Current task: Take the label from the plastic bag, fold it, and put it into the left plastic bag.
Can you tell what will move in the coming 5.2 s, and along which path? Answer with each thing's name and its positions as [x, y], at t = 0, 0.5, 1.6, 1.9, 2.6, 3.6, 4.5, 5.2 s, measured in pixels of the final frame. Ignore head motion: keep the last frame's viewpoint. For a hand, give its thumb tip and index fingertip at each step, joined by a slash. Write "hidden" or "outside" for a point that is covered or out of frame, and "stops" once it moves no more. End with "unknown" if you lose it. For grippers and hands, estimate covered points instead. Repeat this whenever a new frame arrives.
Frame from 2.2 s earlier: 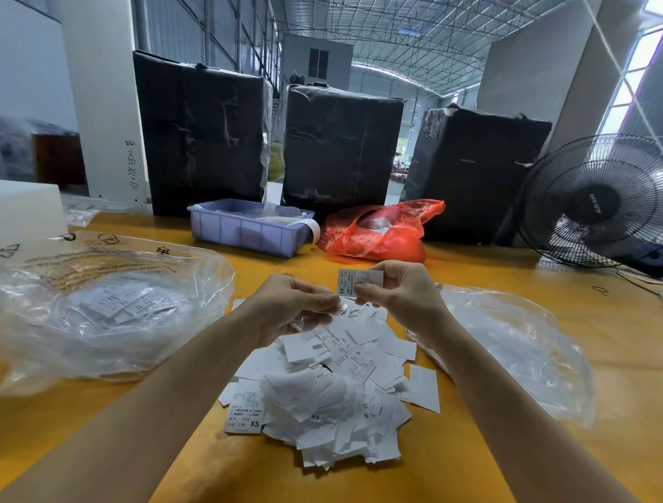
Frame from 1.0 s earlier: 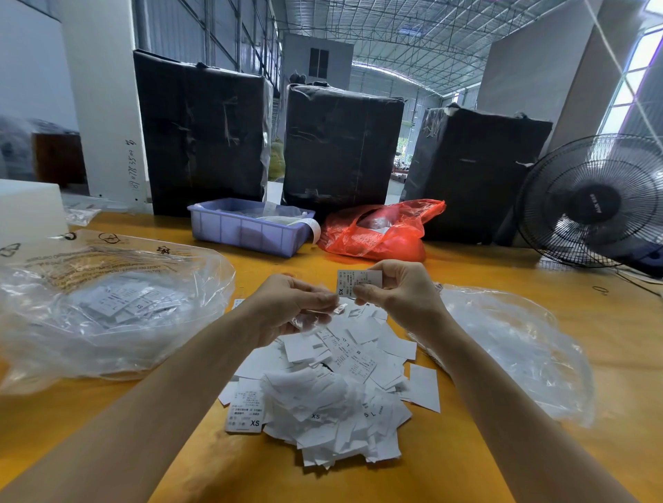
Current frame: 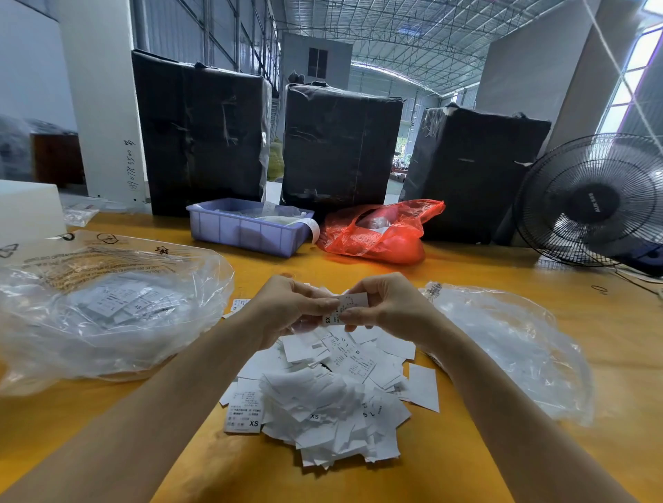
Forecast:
white printed label: [346, 308] [362, 285] [357, 296] [361, 285] [353, 292] [345, 302] [325, 312] hidden
small clear plastic sleeve: [316, 318] [320, 316] [317, 316] [317, 316] [315, 317] [339, 309] [327, 312] hidden
left hand: [340, 306]/[338, 309] [341, 302]/[341, 309] [336, 302]/[339, 302] [335, 305]/[336, 305] [335, 303]/[337, 306] [343, 303]/[341, 304] [339, 313]/[329, 317] [177, 269]/[152, 249]
right hand: [337, 318]/[339, 308] [354, 285]/[361, 284] [350, 295]/[357, 297] [354, 285]/[361, 285] [347, 293]/[355, 293] [348, 292]/[345, 286] [338, 304]/[340, 303] [309, 333]/[315, 344]

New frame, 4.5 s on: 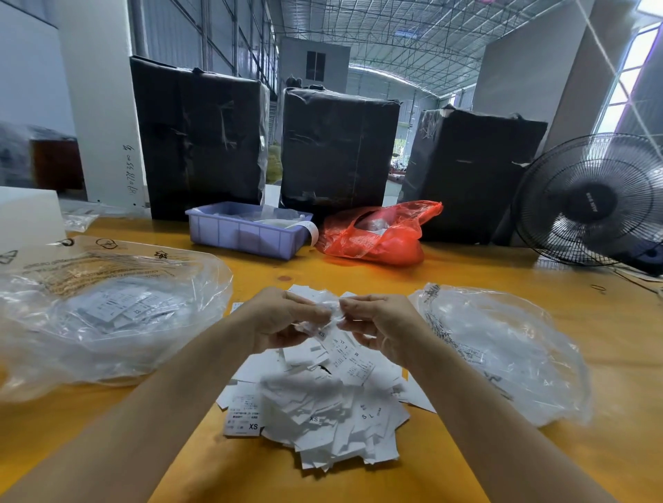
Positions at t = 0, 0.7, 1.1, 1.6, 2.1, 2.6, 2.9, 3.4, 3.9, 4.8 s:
white printed label: hidden hidden [330, 308] [328, 319] [326, 306] [347, 284] [341, 306] [377, 291] [349, 303] [369, 297]
small clear plastic sleeve: hidden hidden hidden hidden [480, 317] [372, 302] [357, 294] [336, 282] [320, 263] [340, 303]
left hand: [337, 316]/[328, 320] [176, 273]/[151, 253] [341, 298]/[337, 312] [319, 330]/[328, 312] [332, 296]/[331, 300] [352, 276]/[358, 273] [351, 294]/[349, 298] [329, 286]/[330, 279] [333, 276]/[328, 270] [353, 297]/[347, 290]
right hand: [337, 306]/[338, 305] [308, 336]/[314, 346] [346, 284]/[347, 303] [462, 354]/[482, 350] [479, 310]/[480, 310] [361, 287]/[368, 270] [348, 275]/[335, 292] [370, 270]/[370, 259] [326, 291]/[326, 295] [343, 283]/[349, 295]

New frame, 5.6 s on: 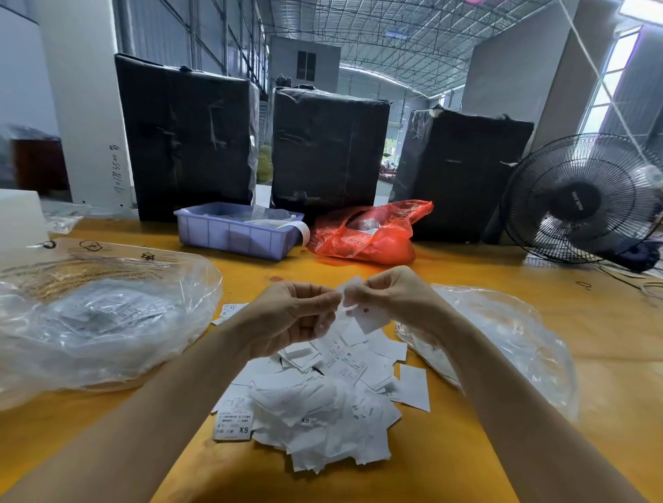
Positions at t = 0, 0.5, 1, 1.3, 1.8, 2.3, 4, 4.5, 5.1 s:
white printed label: [365, 306] [363, 270] [358, 270] [359, 275] [356, 283] [337, 309] hidden hidden hidden
small clear plastic sleeve: [334, 314] [330, 310] [330, 310] [325, 302] [334, 301] [332, 314] hidden hidden hidden
left hand: [340, 305]/[343, 306] [341, 295]/[346, 303] [342, 291]/[345, 303] [326, 272]/[333, 290] [337, 278]/[340, 291] [337, 288]/[337, 295] unknown
right hand: [342, 291]/[343, 305] [350, 259]/[360, 257] [347, 256]/[359, 263] [345, 265]/[361, 271] [342, 269]/[354, 272] [337, 286]/[340, 308] [458, 301]/[462, 305] [470, 335]/[479, 338] [391, 282]/[393, 278]

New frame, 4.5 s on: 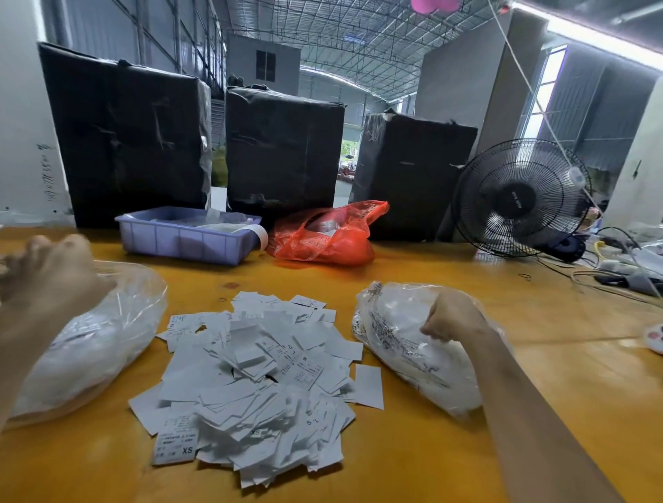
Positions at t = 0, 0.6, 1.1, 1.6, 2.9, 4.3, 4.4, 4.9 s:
small clear plastic sleeve: hidden [323, 283] [294, 304] [292, 305] [271, 298] [278, 319] stops
left hand: [134, 281]/[106, 264] [304, 273]/[301, 284] [292, 313]/[288, 295] [289, 328]/[291, 307] [277, 280]/[275, 286] [287, 307]/[289, 308] [289, 308]/[291, 309] [294, 302]/[294, 307]
right hand: [422, 330]/[431, 333] [340, 284]/[343, 280] [287, 303]/[291, 316] [284, 314]/[293, 317] [287, 314]/[289, 317] [309, 272]/[318, 268] [306, 268]/[316, 268] [301, 282]/[307, 271]

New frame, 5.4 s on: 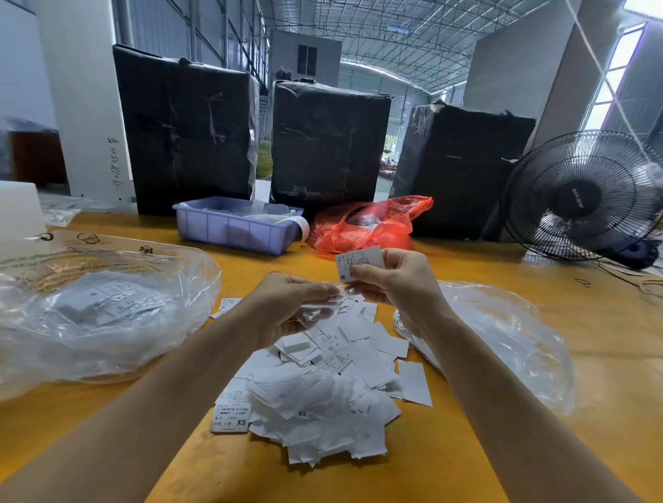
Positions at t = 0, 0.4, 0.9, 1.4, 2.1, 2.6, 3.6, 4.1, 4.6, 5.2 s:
white printed label: [359, 264] [366, 260] [355, 268] [355, 267] [343, 295] [332, 308] [352, 270] [351, 270] [350, 270] [355, 266]
left hand: [340, 294]/[340, 298] [334, 292]/[337, 293] [340, 291]/[335, 289] [339, 287]/[340, 291] [334, 285]/[331, 284] [332, 282]/[328, 282] [335, 286]/[332, 281] stops
right hand: [349, 268]/[354, 262] [355, 261]/[360, 256] [344, 272]/[348, 265] [343, 271]/[349, 265] [339, 294]/[338, 303] [334, 302]/[334, 296] [350, 268]/[359, 267] [349, 268]/[359, 267] [348, 270]/[357, 268] [352, 267]/[362, 265]

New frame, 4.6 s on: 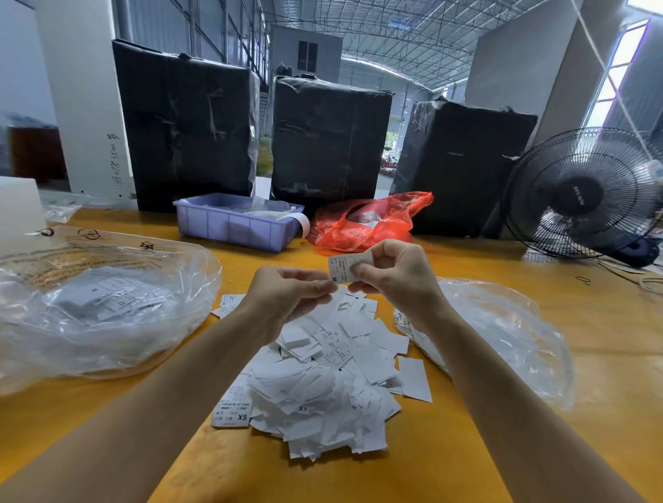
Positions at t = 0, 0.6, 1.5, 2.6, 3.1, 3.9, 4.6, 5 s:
white printed label: [351, 267] [356, 262] [349, 273] [340, 294] [332, 288] [335, 302] hidden hidden
left hand: [338, 285]/[332, 278] [337, 283]/[329, 276] [334, 283]/[328, 275] [342, 282]/[338, 282] [333, 270]/[327, 273] [349, 294]/[338, 295] unknown
right hand: [349, 266]/[358, 265] [353, 263]/[363, 262] [348, 272]/[358, 269] [346, 283]/[339, 288] [339, 278]/[338, 260] [342, 286]/[349, 278] unknown

